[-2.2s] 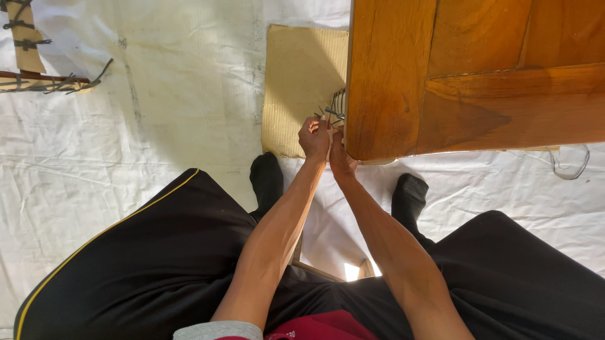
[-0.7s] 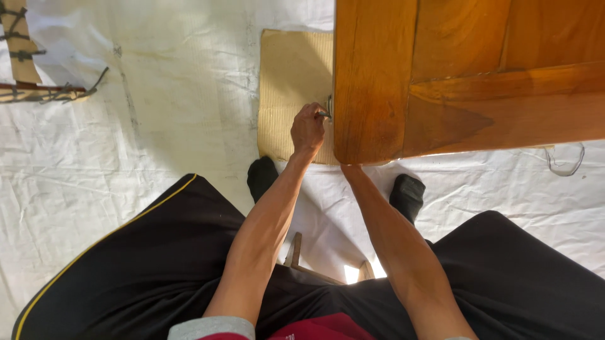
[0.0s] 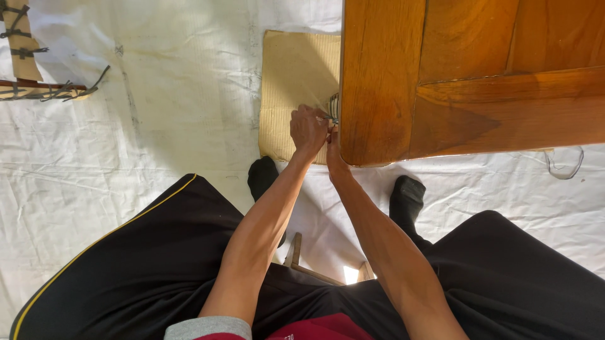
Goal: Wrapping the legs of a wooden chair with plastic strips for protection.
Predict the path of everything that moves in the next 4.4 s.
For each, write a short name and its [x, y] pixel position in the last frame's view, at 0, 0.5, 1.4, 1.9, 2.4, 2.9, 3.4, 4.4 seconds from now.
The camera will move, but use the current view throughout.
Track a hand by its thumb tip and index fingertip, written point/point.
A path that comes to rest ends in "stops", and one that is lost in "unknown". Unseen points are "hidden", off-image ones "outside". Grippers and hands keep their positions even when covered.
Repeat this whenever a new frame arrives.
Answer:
left hand: [326, 119]/[323, 117] [326, 119]/[326, 120] [330, 123]/[330, 129] [328, 123]/[327, 124] [332, 124]/[331, 125] [328, 123]/[329, 125] [324, 118]/[328, 128] [326, 121]/[325, 121]

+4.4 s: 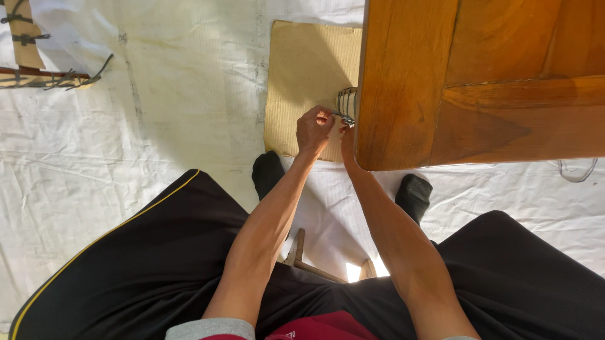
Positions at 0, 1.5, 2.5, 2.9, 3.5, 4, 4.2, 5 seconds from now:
wooden chair: [490, 80] [490, 80] outside outside outside outside outside outside
dark plastic strip: [344, 118] [346, 102] stops
left hand: [331, 116]/[330, 116] outside outside/[302, 0] [398, 69]/[362, 65] [398, 81]/[363, 77] [376, 42]/[358, 36] [379, 44]/[363, 40] outside
right hand: [349, 123]/[342, 123] outside/[599, 91] outside unknown

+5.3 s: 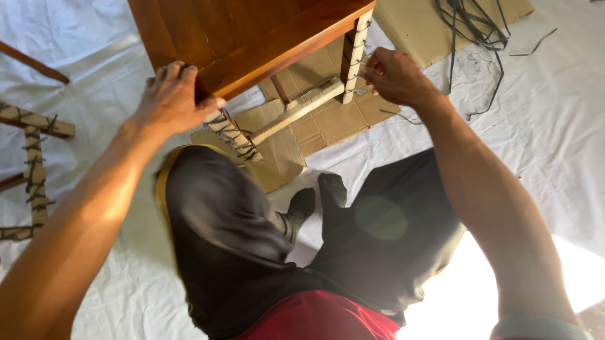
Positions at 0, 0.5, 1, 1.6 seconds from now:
folded cardboard sheet: [446, 21] [446, 21] [446, 21] [518, 4]
bundle of dark plastic strips: [473, 24] [473, 24] [473, 24] [524, 35]
left hand: [219, 103]/[193, 70] [314, 96]/[293, 39] [291, 87]/[273, 31] [280, 101]/[264, 47]
right hand: [365, 68]/[371, 69] [470, 84]/[468, 87] [420, 99]/[419, 101] outside/[490, 3]

